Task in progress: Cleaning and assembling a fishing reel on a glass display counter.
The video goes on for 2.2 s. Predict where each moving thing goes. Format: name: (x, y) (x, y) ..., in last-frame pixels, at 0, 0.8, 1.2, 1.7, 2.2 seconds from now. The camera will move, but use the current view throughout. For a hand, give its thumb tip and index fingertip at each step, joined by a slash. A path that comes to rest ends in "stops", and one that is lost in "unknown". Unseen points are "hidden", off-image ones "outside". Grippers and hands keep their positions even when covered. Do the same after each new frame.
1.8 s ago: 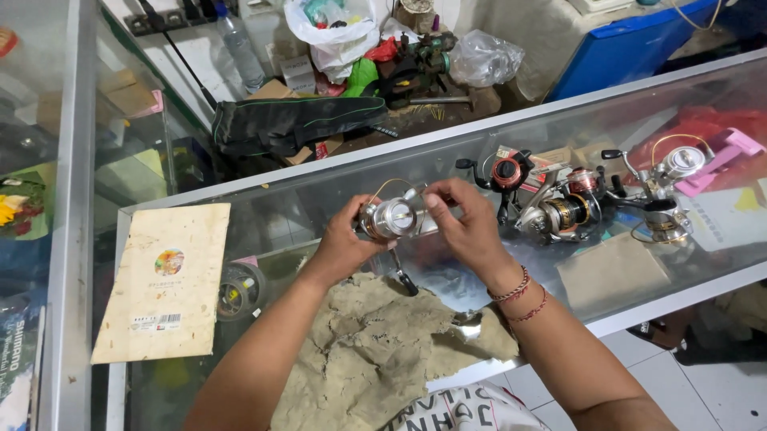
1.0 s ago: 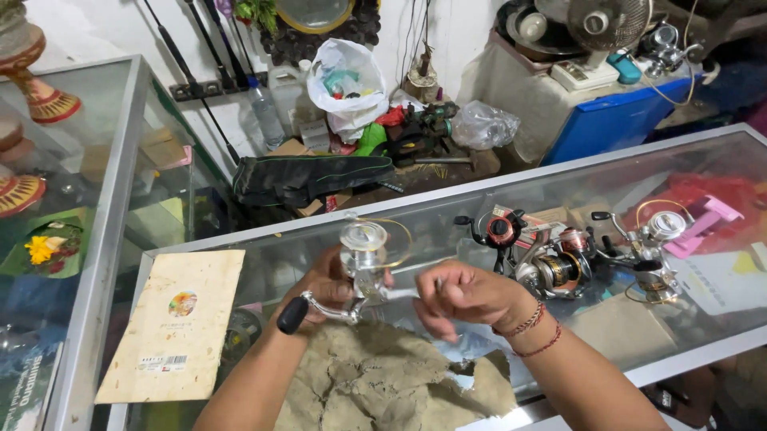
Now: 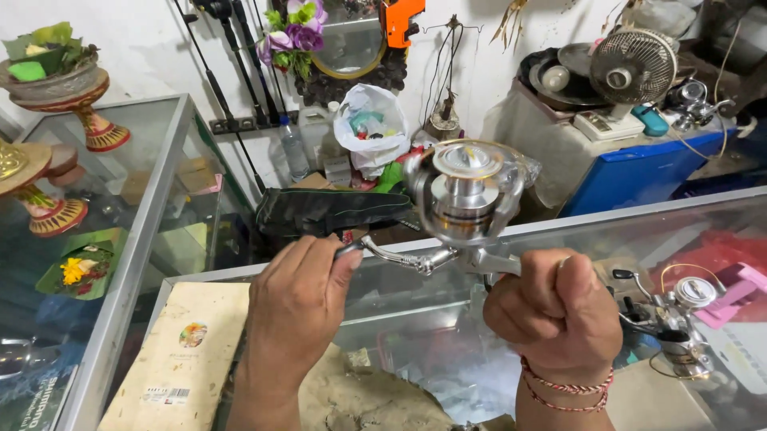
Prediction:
silver spinning reel with gold trim: (463, 213) (460, 212) (445, 241) (440, 224) (451, 231)
left hand: (356, 258)/(337, 259) (369, 328)/(342, 336) (306, 251)/(311, 241) (304, 360)/(300, 324) (376, 383)/(371, 317)
right hand: (576, 264)/(556, 315) (540, 309)/(526, 342) (572, 313)/(555, 350) (562, 264)/(539, 318) (536, 305)/(537, 347)

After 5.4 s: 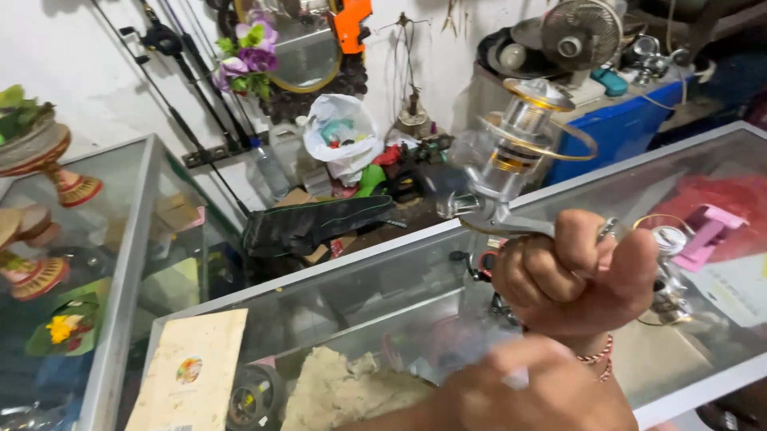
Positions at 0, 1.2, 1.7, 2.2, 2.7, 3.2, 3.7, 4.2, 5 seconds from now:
silver spinning reel with gold trim: (513, 163) (457, 179) (443, 179) (375, 239) (405, 251) (415, 255) (322, 286) (349, 313) (364, 325)
left hand: outside (365, 280)/(364, 261) (371, 274)/(367, 229) (393, 274)/(360, 212) (374, 286)/(380, 225) (434, 298)/(426, 240) (331, 295)/(337, 269) (352, 328)/(349, 301) (385, 358)/(380, 326)
right hand: (645, 239)/(581, 278) (564, 227)/(539, 281) (535, 245)/(524, 289) (485, 280)/(440, 281) (473, 249)/(464, 231) (459, 242)/(441, 214) (417, 322)/(414, 310) (415, 326)/(413, 355) (404, 341)/(406, 352)

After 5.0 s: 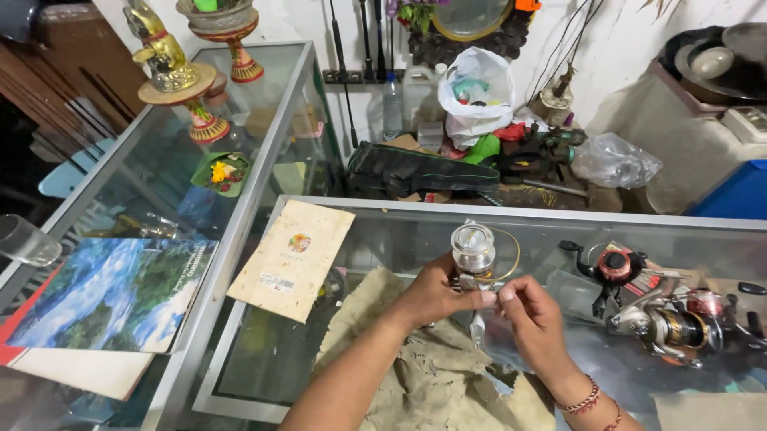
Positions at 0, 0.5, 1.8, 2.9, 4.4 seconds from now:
silver spinning reel with gold trim: (475, 263) (486, 261) (436, 249) (442, 287) (427, 273)
tattered beige cleaning cloth: (425, 377) (425, 377) (459, 379) (499, 281) (492, 304)
left hand: (492, 296)/(489, 270) (505, 282)/(506, 286) (437, 267)/(474, 252) (449, 309)/(466, 302) (430, 283)/(452, 266)
right hand: (505, 293)/(501, 304) (504, 294)/(516, 313) (548, 360)/(550, 377) (483, 341)/(478, 316) (510, 321)/(497, 307)

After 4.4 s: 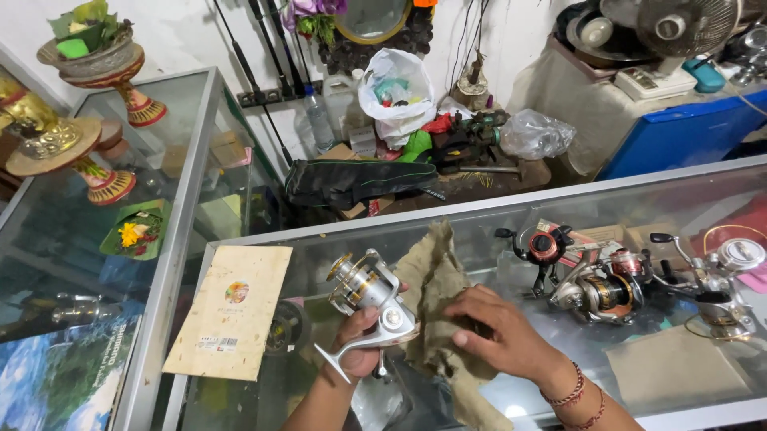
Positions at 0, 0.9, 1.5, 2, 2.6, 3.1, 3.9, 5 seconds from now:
silver spinning reel with gold trim: (370, 299) (356, 294) (382, 232) (364, 214) (389, 223) (388, 225) (409, 248) (391, 231)
tattered beige cleaning cloth: (441, 314) (441, 327) (431, 213) (460, 225) (495, 258) (476, 235) (498, 255) (491, 275)
left hand: (374, 310)/(395, 285) (359, 303)/(381, 278) (396, 256)/(401, 232) (393, 234)/(378, 202) (398, 247)/(399, 197) (425, 250)/(416, 210) (440, 279)/(432, 227) (423, 256)/(416, 240)
right hand: (453, 336)/(442, 320) (444, 301)/(467, 275) (451, 269)/(431, 227) (444, 293)/(435, 246) (529, 252)/(517, 253) (448, 291)/(478, 275) (490, 306)/(519, 296) (479, 312)/(490, 294)

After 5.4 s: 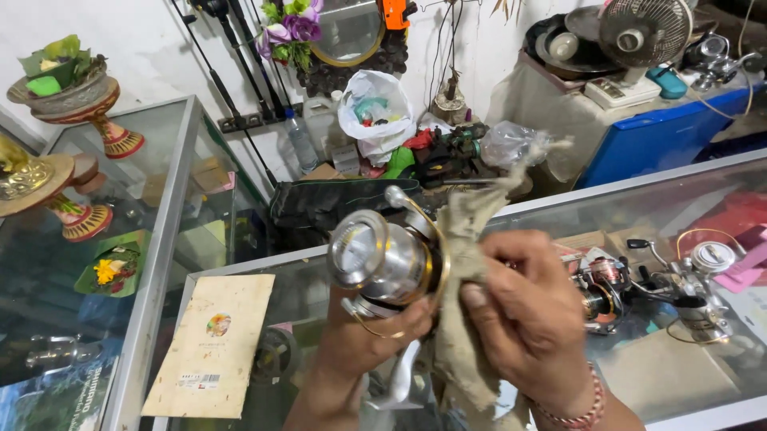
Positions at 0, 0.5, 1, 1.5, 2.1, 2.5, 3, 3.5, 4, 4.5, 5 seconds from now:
silver spinning reel with gold trim: (391, 268) (402, 274) (413, 253) (403, 243) (400, 252) (330, 229) (327, 232) (399, 264) (342, 221) (360, 218) (349, 214)
tattered beige cleaning cloth: (465, 293) (458, 216) (480, 243) (442, 214) (419, 208) (467, 248) (387, 255) (459, 247) (399, 250) (404, 245) (399, 242)
left hand: (405, 322)/(396, 268) (437, 291)/(397, 259) (409, 252)/(384, 223) (401, 237)/(380, 224) (404, 236)/(387, 230) (377, 260)/(349, 210) (338, 236)/(357, 207) (406, 283)/(421, 235) (325, 233)/(370, 187) (361, 227)/(370, 204) (333, 219)/(364, 209)
right hand: (468, 282)/(461, 259) (436, 299)/(430, 231) (479, 282)/(467, 243) (435, 284)/(418, 236) (430, 285)/(423, 232) (523, 237)/(507, 211) (395, 310)/(374, 256) (486, 246)/(488, 197) (412, 279)/(388, 235) (423, 258)/(399, 227) (418, 272)/(395, 233)

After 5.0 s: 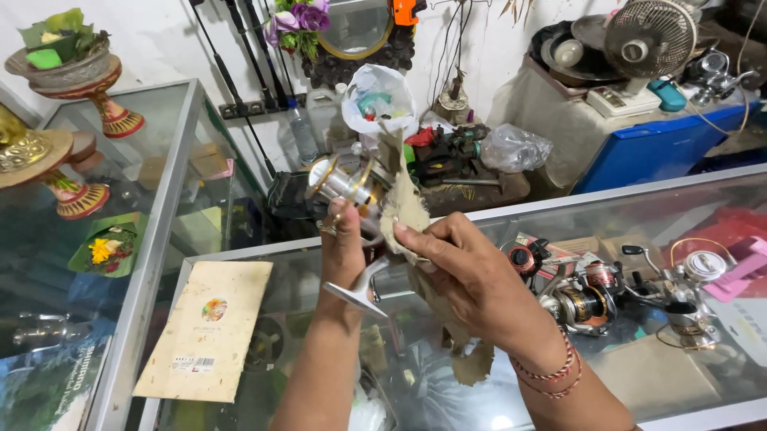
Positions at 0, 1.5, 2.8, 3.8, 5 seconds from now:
silver spinning reel with gold trim: (360, 204) (350, 224) (334, 214) (325, 226) (359, 234)
tattered beige cleaning cloth: (410, 233) (411, 276) (454, 334) (436, 277) (499, 280)
left hand: (345, 207)/(374, 200) (381, 216)/(348, 181) (351, 229)/(370, 199) (372, 230)/(318, 188) (368, 244)/(351, 188)
right hand: (426, 264)/(408, 224) (434, 252)/(418, 267) (522, 248)/(449, 261) (489, 266)/(432, 238) (552, 221)/(521, 212)

